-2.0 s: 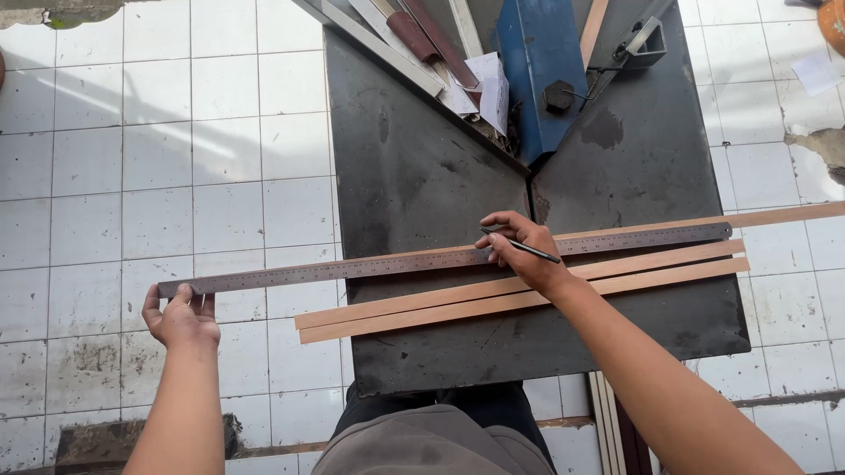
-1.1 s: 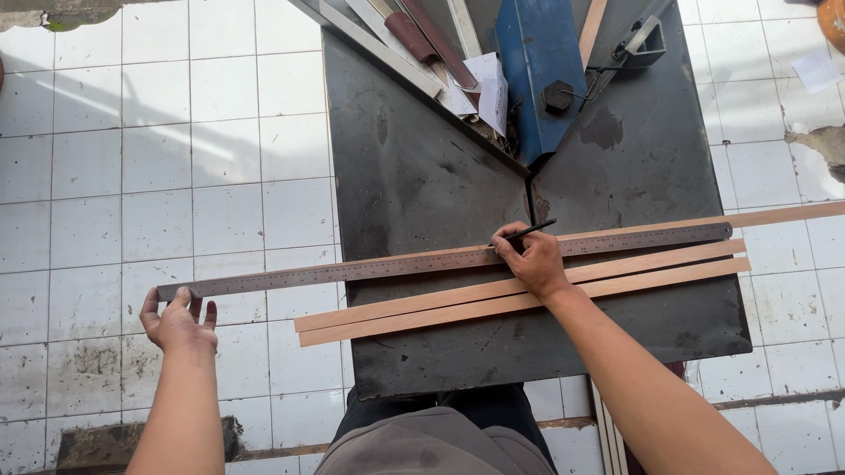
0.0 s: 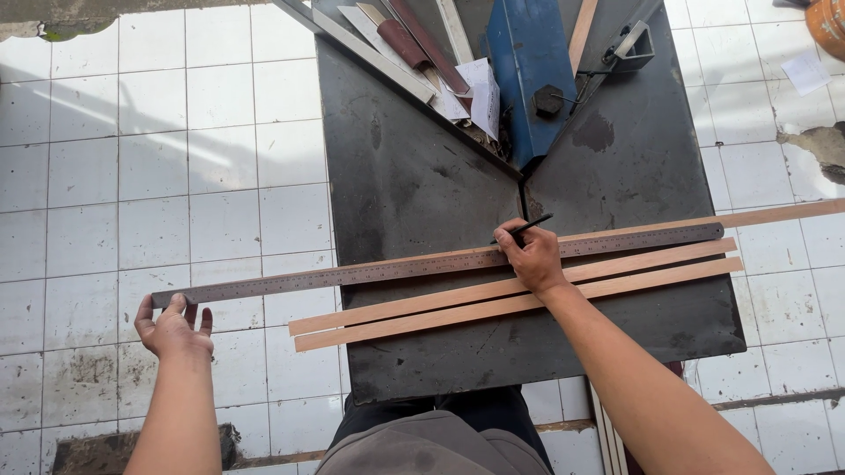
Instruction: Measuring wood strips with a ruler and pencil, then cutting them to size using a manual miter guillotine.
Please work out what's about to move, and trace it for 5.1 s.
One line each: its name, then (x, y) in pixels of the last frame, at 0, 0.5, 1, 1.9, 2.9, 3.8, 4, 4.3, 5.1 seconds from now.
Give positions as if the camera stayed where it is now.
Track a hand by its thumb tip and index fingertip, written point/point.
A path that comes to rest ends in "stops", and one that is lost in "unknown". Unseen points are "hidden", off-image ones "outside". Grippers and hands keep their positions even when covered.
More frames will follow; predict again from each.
steel ruler: (438, 264) (439, 265) (440, 265) (441, 265) (442, 277) (544, 338) stops
black pencil: (524, 228) (526, 225) (527, 225) (525, 226) (589, 266) (610, 257) (614, 239) (631, 199) (613, 179)
long wood stock strip: (504, 245) (502, 248) (504, 247) (508, 250) (551, 258) (583, 259) (578, 239) (578, 200) (553, 176)
left hand: (183, 300)/(151, 297) (183, 300)/(152, 298) (183, 300)/(151, 298) (183, 303)/(151, 300) (158, 340)/(155, 337) (439, 283)/(434, 257) (458, 257)/(458, 246) (481, 219)/(478, 206) (486, 194)/(480, 182)
right hand: (499, 231)/(497, 240) (499, 230)/(497, 239) (502, 228)/(503, 243) (502, 232)/(503, 246) (576, 269)/(575, 260) (590, 265)/(593, 248) (594, 243)/(594, 228) (615, 201)/(613, 186) (596, 180)/(598, 164)

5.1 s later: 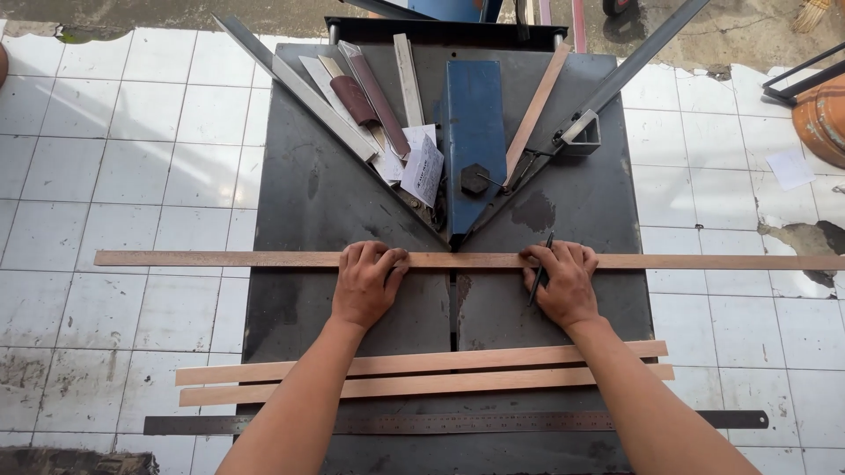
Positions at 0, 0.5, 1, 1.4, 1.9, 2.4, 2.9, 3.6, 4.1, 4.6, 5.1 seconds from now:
black pencil: (540, 270) (541, 271) (540, 268) (542, 283) (532, 298) (576, 313) (552, 311) (587, 314) (511, 308) (527, 310) (519, 315)
long wood stock strip: (470, 261) (471, 262) (475, 260) (478, 276) (647, 299) (611, 315) (548, 309) (478, 310) (445, 308) (447, 309) (460, 307)
short wood strip: hidden hidden hidden hidden (278, 308) (278, 311) (279, 310) (287, 317) (297, 318) (296, 319) (281, 317)
left hand: (405, 268)/(402, 255) (405, 265)/(403, 263) (406, 267)/(399, 263) (405, 282)/(400, 277) (406, 317)/(400, 311) (409, 317)/(398, 310) (410, 318)/(397, 308) (408, 325)/(410, 309) (408, 325)/(410, 302) (408, 326)/(408, 305) (399, 321)/(402, 302)
right hand: (524, 268)/(527, 252) (528, 267)/(529, 253) (526, 266)/(526, 252) (528, 281)/(528, 267) (517, 294)/(516, 282) (557, 310)/(556, 294) (527, 311)/(530, 294) (558, 318)/(562, 296) (493, 305)/(491, 295) (506, 307)/(508, 296) (503, 304)/(503, 294)

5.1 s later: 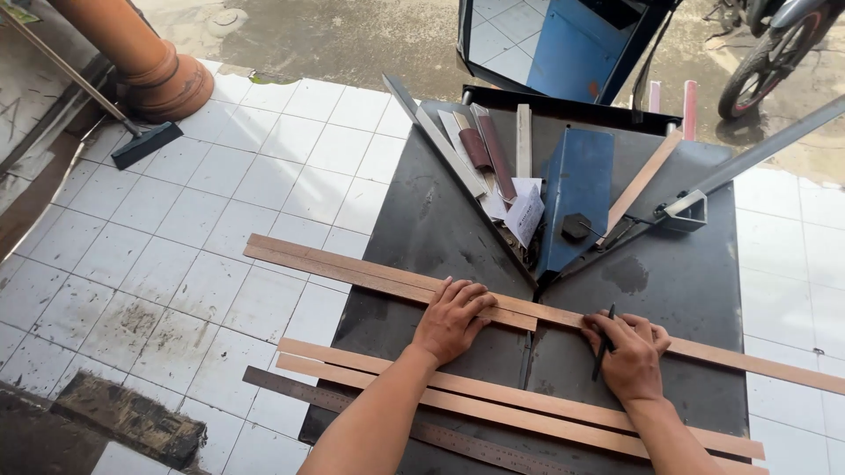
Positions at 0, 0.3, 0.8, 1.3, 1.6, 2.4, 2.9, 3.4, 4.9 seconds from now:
black pencil: (603, 343) (605, 338) (607, 332) (612, 330) (611, 330) (614, 302) (615, 335) (699, 378) (286, 294)
long wood stock strip: (548, 314) (552, 315) (549, 312) (550, 312) (550, 311) (739, 326) (749, 360) (775, 407) (293, 191)
short wood strip: (387, 286) (385, 273) (386, 262) (387, 261) (388, 261) (396, 240) (386, 269) (423, 348) (325, 355)
short wood strip: hidden hidden hidden hidden hidden (400, 229) (390, 257) (426, 332) (331, 339)
left hand: (486, 317)/(492, 301) (486, 309)/(495, 291) (488, 301)/(496, 284) (491, 301)/(496, 286) (491, 300)/(495, 289) (497, 276)/(496, 266) (491, 306)/(492, 296) (549, 393)/(549, 369) (159, 287)/(128, 284)
right hand: (588, 330)/(589, 320) (596, 324)/(592, 314) (610, 319)/(595, 306) (607, 316)/(597, 307) (605, 318)/(595, 306) (608, 288)/(600, 280) (606, 323)/(597, 314) (673, 365)/(667, 349) (265, 283)/(266, 269)

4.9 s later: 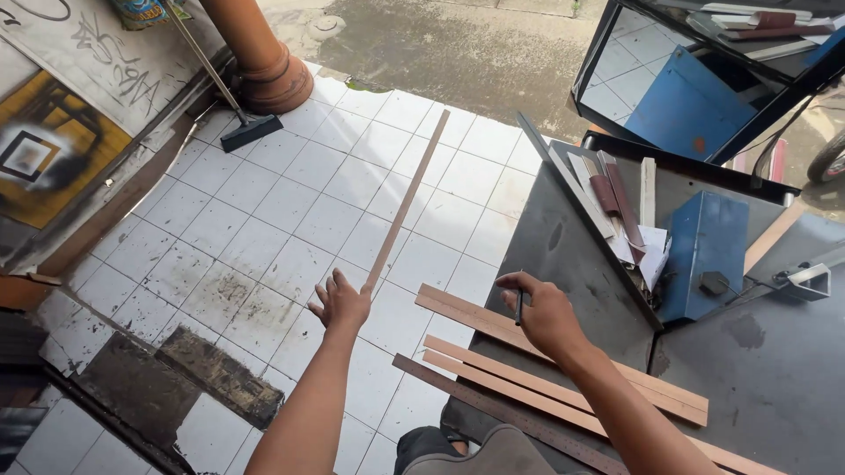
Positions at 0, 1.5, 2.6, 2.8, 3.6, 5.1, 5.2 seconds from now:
black pencil: (519, 306) (697, 426) outside outside (703, 407) (794, 432) (794, 432)
long wood stock strip: (407, 201) (368, 221) stops
wood strip: (554, 391) (554, 391) (571, 404) (564, 391) (550, 252) (542, 200) (543, 201)
short wood strip: (554, 359) (596, 381) (601, 469) stops
short wood strip: (560, 347) (598, 368) (602, 452) stops
left hand: (368, 278)/(336, 272) (587, 391)/(599, 366) (594, 428)/(597, 411) (590, 405)/(587, 397) (642, 356)/(626, 321) (625, 271)/(613, 245) (639, 287)/(616, 252)
right hand: (506, 295)/(498, 283) (669, 435)/(681, 395) outside/(735, 465) outside/(741, 463) (710, 397)/(700, 374) (735, 366)/(735, 348) (735, 366)/(736, 348)

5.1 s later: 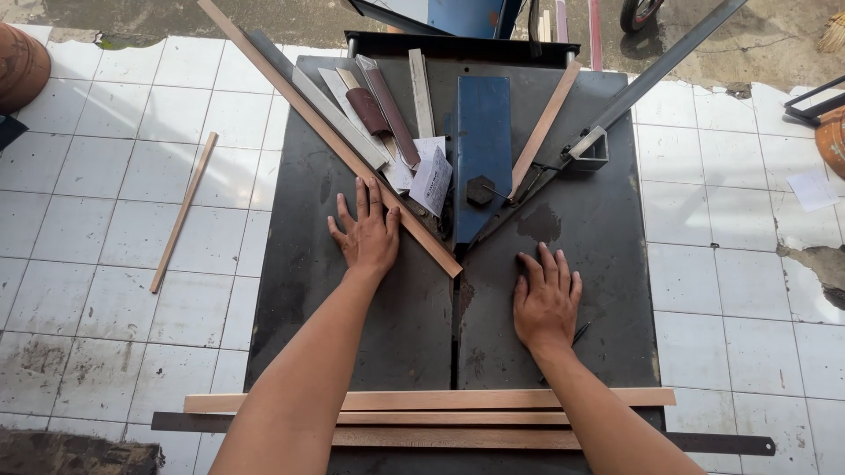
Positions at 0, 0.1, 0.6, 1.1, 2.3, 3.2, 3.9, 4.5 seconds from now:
left hand: (393, 207)/(372, 179) (411, 222)/(378, 186) (416, 230)/(383, 195) (416, 227)/(384, 193) (414, 227)/(382, 193) (413, 226)/(382, 193) (413, 217)/(381, 184) (414, 211)/(383, 178)
right hand: (523, 279)/(522, 258) (522, 279)/(521, 257) (524, 282)/(523, 260) (523, 281)/(523, 260) (522, 283)/(521, 260) (519, 280)/(520, 260) (518, 267)/(520, 248) (518, 261)/(520, 243)

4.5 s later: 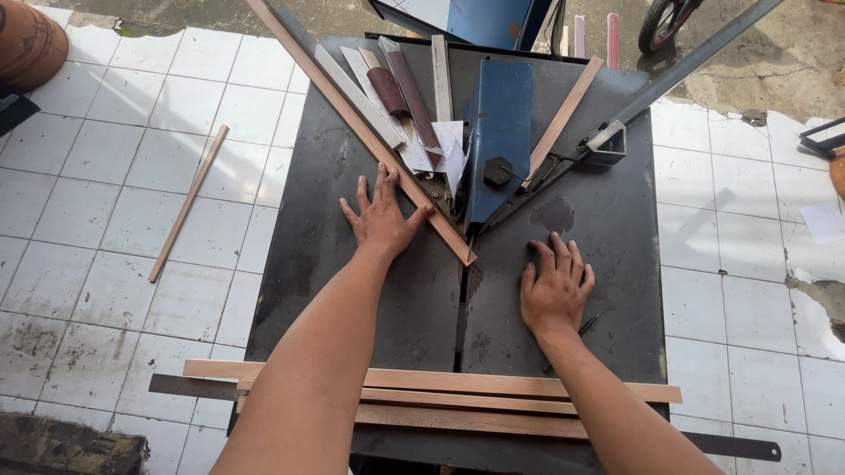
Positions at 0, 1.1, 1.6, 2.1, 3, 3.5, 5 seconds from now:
wood strip: (357, 125) (352, 129) (347, 135) (349, 139) (349, 139) (352, 136) (326, 205)
small wood offcut: hidden hidden (513, 295) (574, 281) stops
left hand: (427, 207)/(397, 172) (428, 219)/(398, 181) (427, 227)/(396, 190) (427, 227)/(397, 189) (428, 227)/(396, 189) (427, 222)/(397, 185) (422, 283)/(445, 274)
right hand: (531, 266)/(534, 248) (533, 277)/(537, 260) (511, 295)/(517, 289) (465, 287)/(474, 292) (531, 278)/(534, 284) (530, 271)/(534, 275) (566, 336)/(550, 331)

